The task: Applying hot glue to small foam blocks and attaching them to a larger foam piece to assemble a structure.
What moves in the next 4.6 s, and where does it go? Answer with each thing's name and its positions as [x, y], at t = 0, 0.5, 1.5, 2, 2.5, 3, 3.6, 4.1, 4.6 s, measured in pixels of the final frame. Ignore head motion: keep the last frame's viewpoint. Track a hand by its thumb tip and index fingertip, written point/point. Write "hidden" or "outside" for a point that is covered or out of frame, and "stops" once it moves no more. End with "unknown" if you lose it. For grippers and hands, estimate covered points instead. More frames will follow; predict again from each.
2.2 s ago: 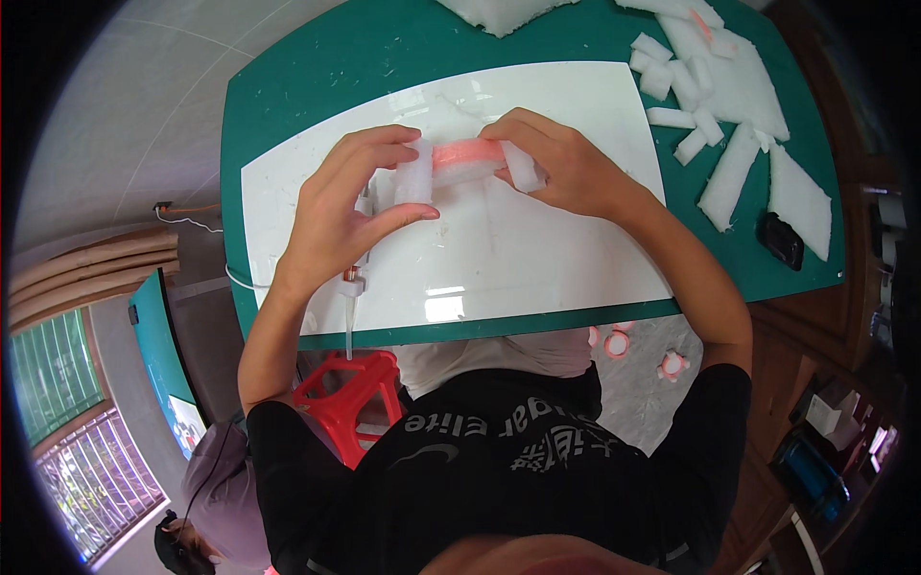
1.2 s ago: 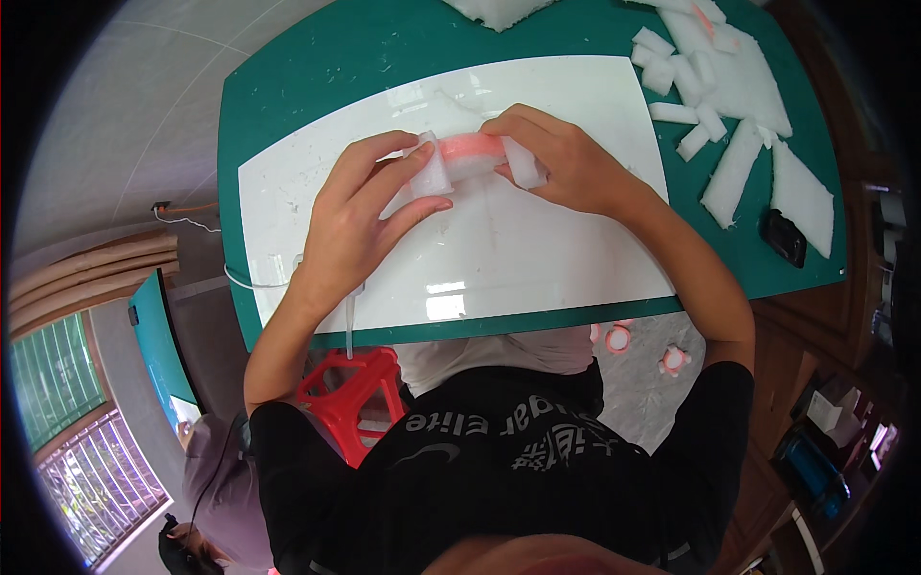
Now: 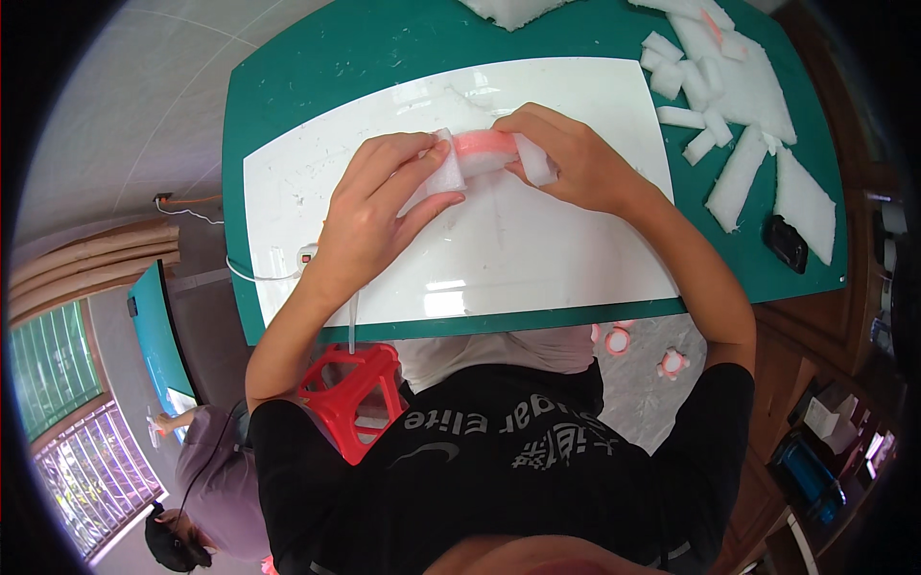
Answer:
round foam disc with pink rim: [484, 152] [484, 152] [484, 153] [484, 153] [482, 153] [476, 153] [491, 182] [472, 117] [489, 110]
small white foam block: [445, 164] [445, 165] [445, 164] [445, 165] [439, 167] [433, 169] [445, 172] [454, 174] [487, 162]
right hand: [517, 167]/[500, 132] [517, 166]/[499, 133] [517, 168]/[499, 133] [517, 169]/[500, 134] [517, 168]/[499, 133] [515, 162]/[497, 116] [512, 167]/[499, 91] [527, 136]/[509, 110] [535, 119]/[526, 99]

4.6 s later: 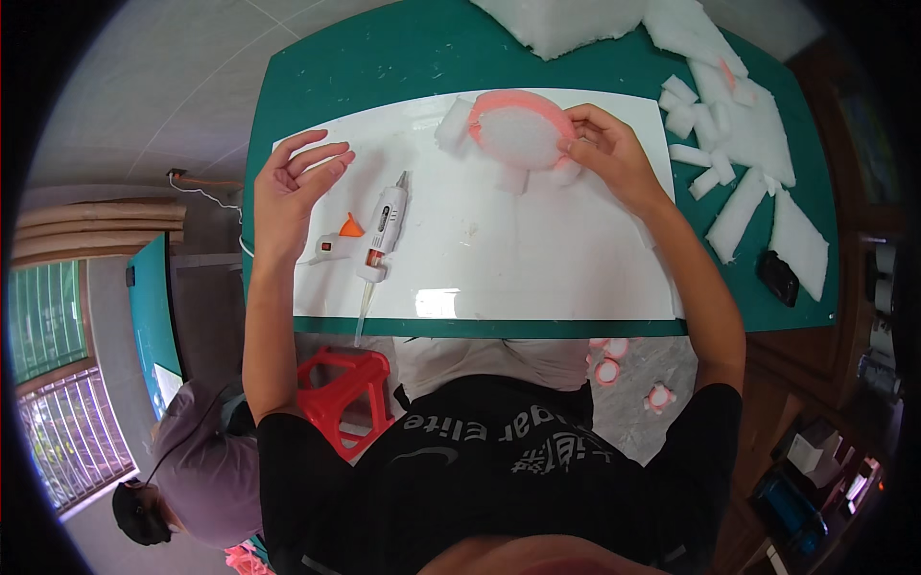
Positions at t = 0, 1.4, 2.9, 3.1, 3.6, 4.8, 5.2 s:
round foam disc with pink rim: [520, 131] [513, 137] [506, 141] [504, 148] [502, 155] stops
white hot glue gun: [381, 230] [381, 230] [381, 230] [383, 228] [349, 230] [413, 209] [370, 218]
left hand: [337, 163]/[325, 133] [326, 226]/[322, 213] [334, 258]/[348, 227] [339, 267]/[356, 228] [329, 239]/[324, 215] [380, 224]/[383, 197] [343, 232]/[342, 206]
right hand: [561, 144]/[554, 125] [552, 157]/[547, 132] [547, 163]/[541, 140] [545, 168]/[540, 143] [544, 173]/[539, 144] [533, 181]/[528, 152] unknown

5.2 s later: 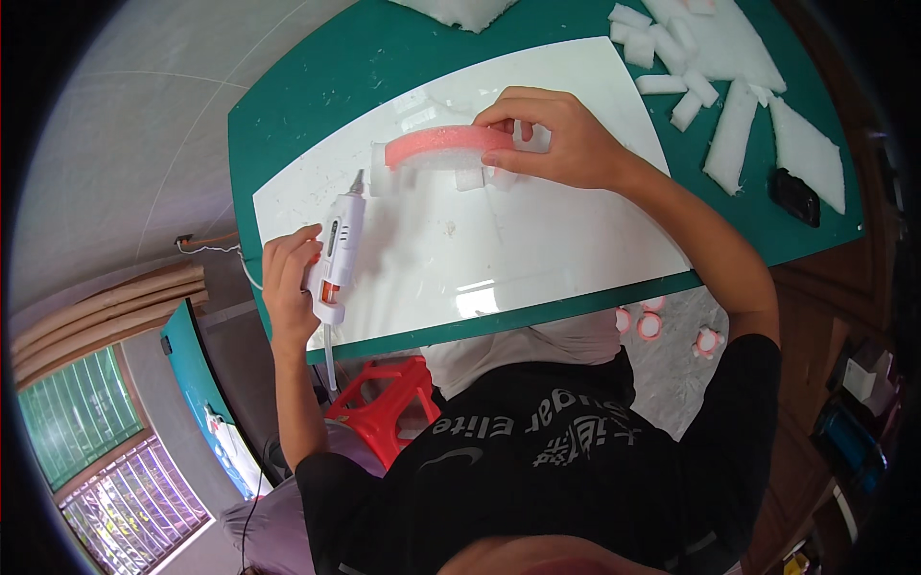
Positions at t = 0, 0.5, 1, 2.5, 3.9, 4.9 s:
small white foam block: hidden hidden hidden [614, 166] [457, 139] [455, 137]
left hand: [330, 265]/[318, 243] [334, 276]/[323, 234] [385, 188]/[376, 145] [417, 180]/[409, 162] [428, 168]/[420, 151] [424, 157]/[415, 132]

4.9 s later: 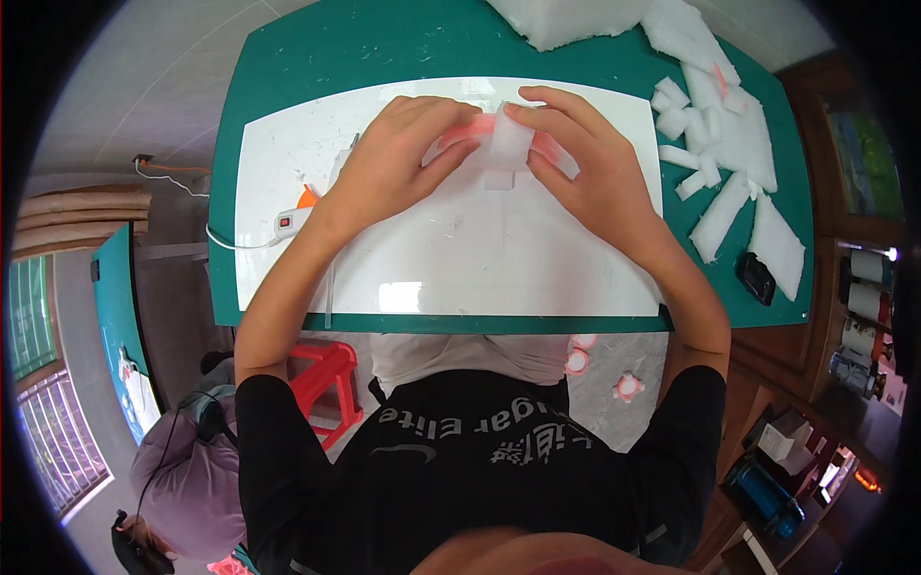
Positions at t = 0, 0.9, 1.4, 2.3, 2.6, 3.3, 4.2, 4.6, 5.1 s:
small white foam block: [498, 180] [498, 179] [496, 181] [498, 183] [495, 181] [495, 182] [492, 180] [530, 183] [525, 161]
small white foam block: [511, 138] [508, 137] [507, 136] [510, 144] [510, 144] [513, 144] [496, 138] [503, 140] [425, 89]
left hand: [465, 144]/[470, 118] [476, 139]/[465, 125] [467, 142]/[468, 119] [467, 155]/[470, 137] [466, 154]/[469, 136] [471, 154]/[469, 136] [464, 153]/[460, 133] [468, 150]/[459, 106] [426, 127]/[402, 102]
right hand: [532, 156]/[509, 113] [535, 143]/[509, 113] [531, 145]/[507, 114] [545, 150]/[511, 127] [546, 147]/[509, 128] [553, 147]/[518, 124] [556, 192]/[524, 135] [538, 168]/[524, 131] [593, 83]/[550, 68]

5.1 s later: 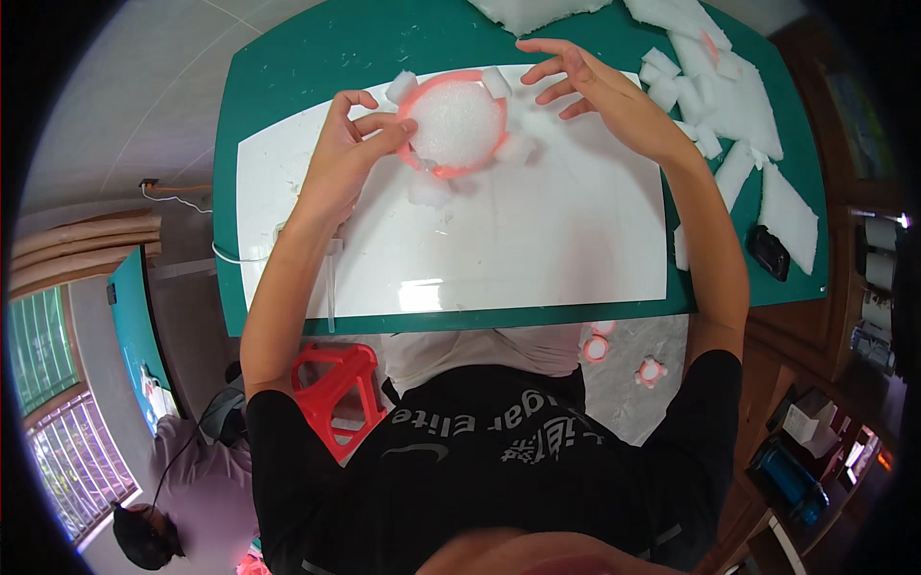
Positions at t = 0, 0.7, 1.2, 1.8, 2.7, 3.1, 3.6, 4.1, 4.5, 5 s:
round foam disc with pink rim: [453, 124] [447, 148] stops
small white foam block: [517, 148] [498, 167] stops
small white foam block: [401, 88] [405, 116] stops
white foam offcut: [681, 247] [681, 247] [664, 278] [561, 281] [693, 207] [697, 207] [684, 220] stops
left hand: [407, 125]/[383, 103] [450, 265]/[460, 224] [655, 307]/[674, 263] [546, 319]/[564, 271] [369, 319]/[355, 300] [372, 331]/[360, 320] [367, 324]/[355, 320] [368, 324]/[353, 319] [367, 314]/[346, 310] [368, 318]/[354, 312]

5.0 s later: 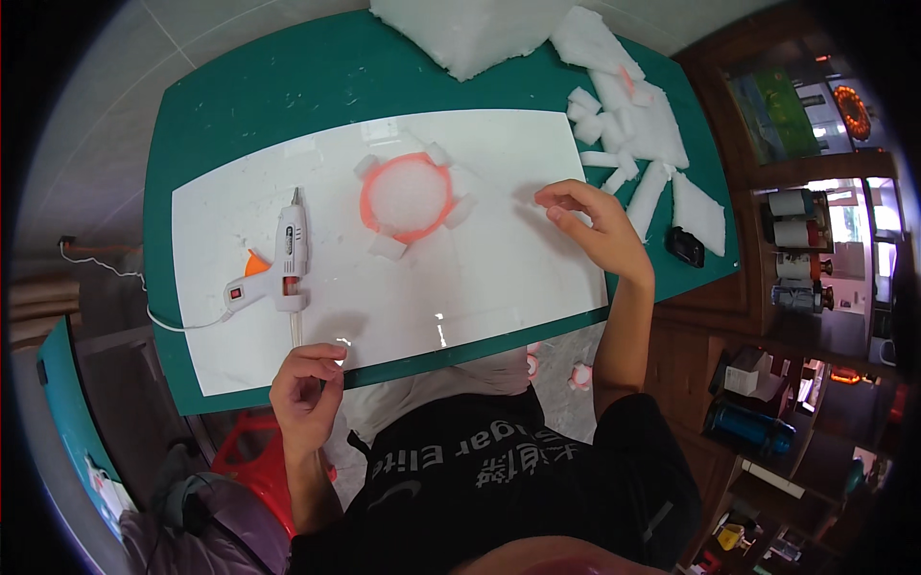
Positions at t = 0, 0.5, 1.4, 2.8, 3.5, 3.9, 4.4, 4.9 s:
round foam disc with pink rim: [407, 197] [407, 197] [407, 197] [423, 207] [474, 196] [609, 332] [579, 362] [573, 335]
small white foam block: [460, 211] [460, 211] [460, 211] [483, 225] [519, 250] hidden hidden hidden
small white foam block: [367, 167] [367, 167] [367, 167] [370, 173] [449, 134] hidden hidden hidden
left hand: [338, 375]/[328, 372] [352, 376]/[341, 361] [362, 365]/[364, 351] [400, 308]/[393, 279] [364, 318]/[368, 308] [349, 327]/[353, 318] [374, 336]/[376, 326] [227, 391]/[221, 379]
right hand: [553, 213]/[542, 199] [552, 211]/[543, 197] [541, 197]/[531, 183] [470, 196]/[449, 149] [526, 212]/[539, 146] [634, 324]/[637, 263] [593, 357]/[594, 333] [566, 307]/[566, 293]

